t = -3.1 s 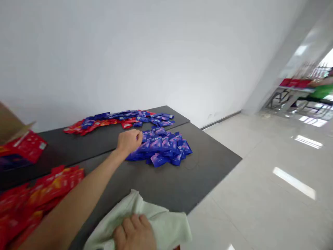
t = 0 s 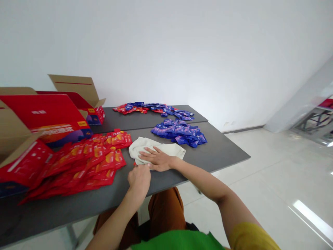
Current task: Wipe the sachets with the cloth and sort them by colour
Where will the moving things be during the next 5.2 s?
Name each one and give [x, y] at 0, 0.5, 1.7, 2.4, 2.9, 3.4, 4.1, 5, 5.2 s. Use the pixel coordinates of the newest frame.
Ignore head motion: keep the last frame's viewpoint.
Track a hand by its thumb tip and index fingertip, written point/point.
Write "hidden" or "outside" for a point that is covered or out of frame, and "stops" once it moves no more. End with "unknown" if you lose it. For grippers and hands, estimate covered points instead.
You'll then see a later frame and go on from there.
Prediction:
pale cream cloth: [156, 150] [154, 147] [159, 146] [155, 148] [170, 148] [167, 153] [172, 159] stops
red sachet: hidden [135, 163] [142, 161] [137, 164] [143, 157] [136, 154] [144, 173] [145, 170] [145, 166]
right hand: [147, 165]/[140, 156] [145, 153]/[138, 154] [146, 153]/[140, 148] [144, 167]/[137, 158] [154, 148]/[152, 148] [156, 142]/[153, 147] [142, 158]/[145, 144] [142, 154]/[147, 142] [144, 153]/[150, 142]

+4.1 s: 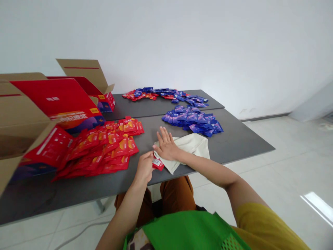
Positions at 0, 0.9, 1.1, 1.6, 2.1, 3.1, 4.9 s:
pale cream cloth: [185, 149] [184, 148] [185, 146] [189, 146] [193, 145] [194, 146] [188, 148]
red sachet: [158, 162] [158, 160] [157, 155] [160, 155] [159, 152] [138, 128] hidden
left hand: [157, 154]/[159, 152] [156, 155]/[157, 149] [155, 155]/[156, 147] [159, 159]/[159, 149] [156, 154]/[154, 151] [128, 122]/[130, 124] [140, 97]/[140, 99]
right hand: [154, 147]/[157, 133] [154, 143]/[158, 131] [156, 142]/[161, 131] [156, 142]/[164, 129] [161, 135]/[169, 126] [162, 138]/[169, 132] [179, 155]/[179, 144]

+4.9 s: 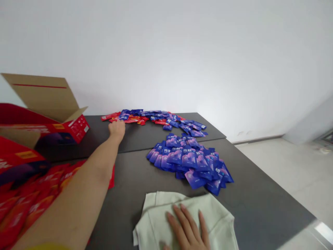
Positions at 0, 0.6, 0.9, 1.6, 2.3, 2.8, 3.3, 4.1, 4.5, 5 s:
pale cream cloth: [183, 221] [189, 240] outside [143, 228] [136, 225] outside outside outside outside outside
red sachet: [114, 120] [130, 162] [128, 238] outside [133, 219] [129, 211] [129, 215] [134, 228] [125, 226] outside
left hand: [122, 123]/[122, 124] [126, 146]/[125, 146] [134, 214]/[131, 214] [130, 213]/[125, 218] [132, 204]/[129, 211] [142, 201]/[140, 207] [133, 205]/[132, 213] [136, 202]/[137, 197] [158, 249]/[139, 222] unknown
right hand: [167, 238]/[167, 214] outside/[171, 233] outside [103, 243]/[119, 218] [111, 239]/[127, 220] outside outside outside outside outside

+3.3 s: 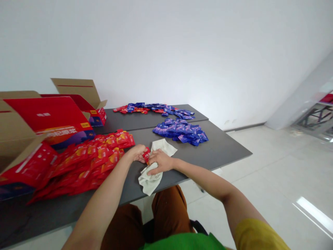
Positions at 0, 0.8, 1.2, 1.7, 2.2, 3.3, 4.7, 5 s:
pale cream cloth: [157, 165] [166, 174] [178, 172] [156, 169] [160, 158] [163, 152] [184, 163] [189, 153]
red sachet: [147, 156] [151, 159] [148, 154] [148, 163] [149, 174] [152, 172] [147, 157] [170, 162]
left hand: [149, 151]/[149, 154] [152, 146]/[151, 147] [165, 162]/[154, 154] unknown
right hand: [148, 175]/[150, 168] [159, 187]/[162, 179] [170, 190]/[176, 183] [149, 171]/[156, 172] [145, 158]/[151, 158] [149, 154]/[154, 154] [174, 161]/[181, 163] [189, 153]/[196, 160]

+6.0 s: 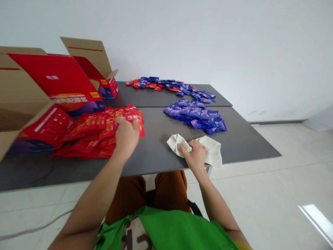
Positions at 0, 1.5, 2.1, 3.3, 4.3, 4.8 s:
pale cream cloth: [195, 148] [172, 138] [169, 139] [170, 135] [177, 123] [161, 130]
blue sachet: [144, 83] [144, 83] [144, 83] [156, 100] [155, 128] [153, 147]
left hand: [136, 122]/[125, 118] [123, 103]/[124, 103] [138, 87]/[135, 88] [149, 101]/[154, 97] [153, 136]/[153, 137] [151, 149]/[155, 143]
right hand: [180, 144]/[187, 151] [159, 138]/[166, 139] [151, 139]/[158, 142] [151, 137]/[157, 139] [187, 111]/[178, 123] [148, 133]/[156, 131]

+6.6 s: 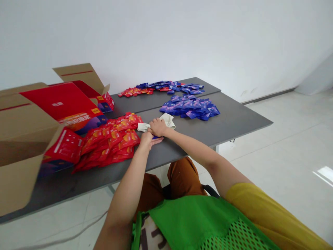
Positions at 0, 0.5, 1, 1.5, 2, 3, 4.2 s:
pale cream cloth: [158, 124] [160, 121] [163, 125] [166, 123] [167, 117] [162, 127] [167, 126]
blue sachet: [156, 136] [158, 133] [156, 133] [155, 134] [152, 128] [155, 140] [154, 139]
left hand: [156, 133]/[158, 130] [156, 136]/[159, 136] [155, 133]/[157, 131] [158, 135]/[156, 132] [156, 133]/[156, 133] [156, 145]/[153, 143] [156, 146]/[153, 143]
right hand: [148, 128]/[153, 127] [150, 124]/[155, 127] [154, 130]/[158, 130] [156, 125]/[159, 124] [159, 115]/[163, 117] [152, 131]/[156, 128] [154, 131]/[161, 129]

